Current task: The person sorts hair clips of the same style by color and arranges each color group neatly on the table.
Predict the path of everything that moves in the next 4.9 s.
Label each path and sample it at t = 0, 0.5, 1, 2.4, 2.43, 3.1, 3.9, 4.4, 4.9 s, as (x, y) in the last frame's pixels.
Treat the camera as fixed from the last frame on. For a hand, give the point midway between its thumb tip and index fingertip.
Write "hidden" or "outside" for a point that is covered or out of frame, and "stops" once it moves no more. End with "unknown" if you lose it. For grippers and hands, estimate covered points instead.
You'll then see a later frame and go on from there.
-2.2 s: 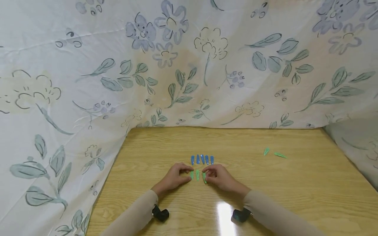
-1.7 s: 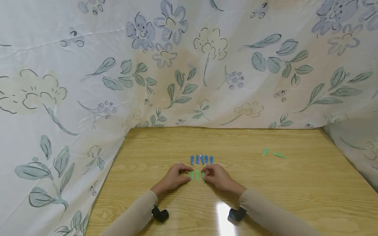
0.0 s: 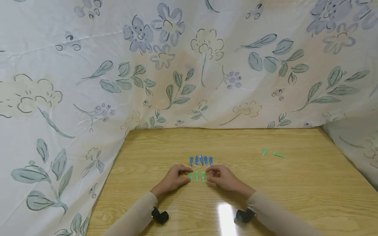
green hair clip: (265, 152) (265, 152) (265, 152) (264, 151) (264, 151) (264, 150) (257, 154) (246, 158) (237, 163)
right hand: (208, 176) (221, 169) (239, 162) (267, 152) (266, 151) (266, 152) (258, 154) (247, 158) (238, 163)

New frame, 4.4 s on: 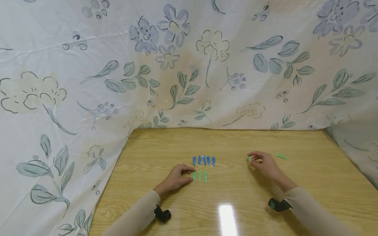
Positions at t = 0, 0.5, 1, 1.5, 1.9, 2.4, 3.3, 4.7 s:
green hair clip: (249, 159) (240, 164) (230, 170) (221, 172) (214, 174) (211, 175) stops
right hand: (251, 160) (241, 164) (231, 170) (222, 174) (215, 176) (213, 178) (211, 179) (235, 168)

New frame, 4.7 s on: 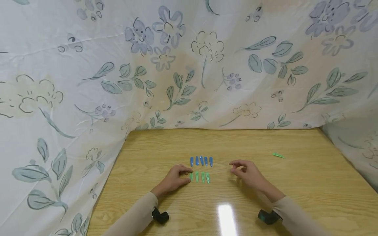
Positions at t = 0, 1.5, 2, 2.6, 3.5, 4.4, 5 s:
green hair clip: (278, 155) (278, 155) (276, 155) (272, 158) (254, 163) (237, 170) (223, 173)
right hand: (232, 168) (283, 154) (280, 155) (273, 157) (256, 163) (239, 170) (225, 173)

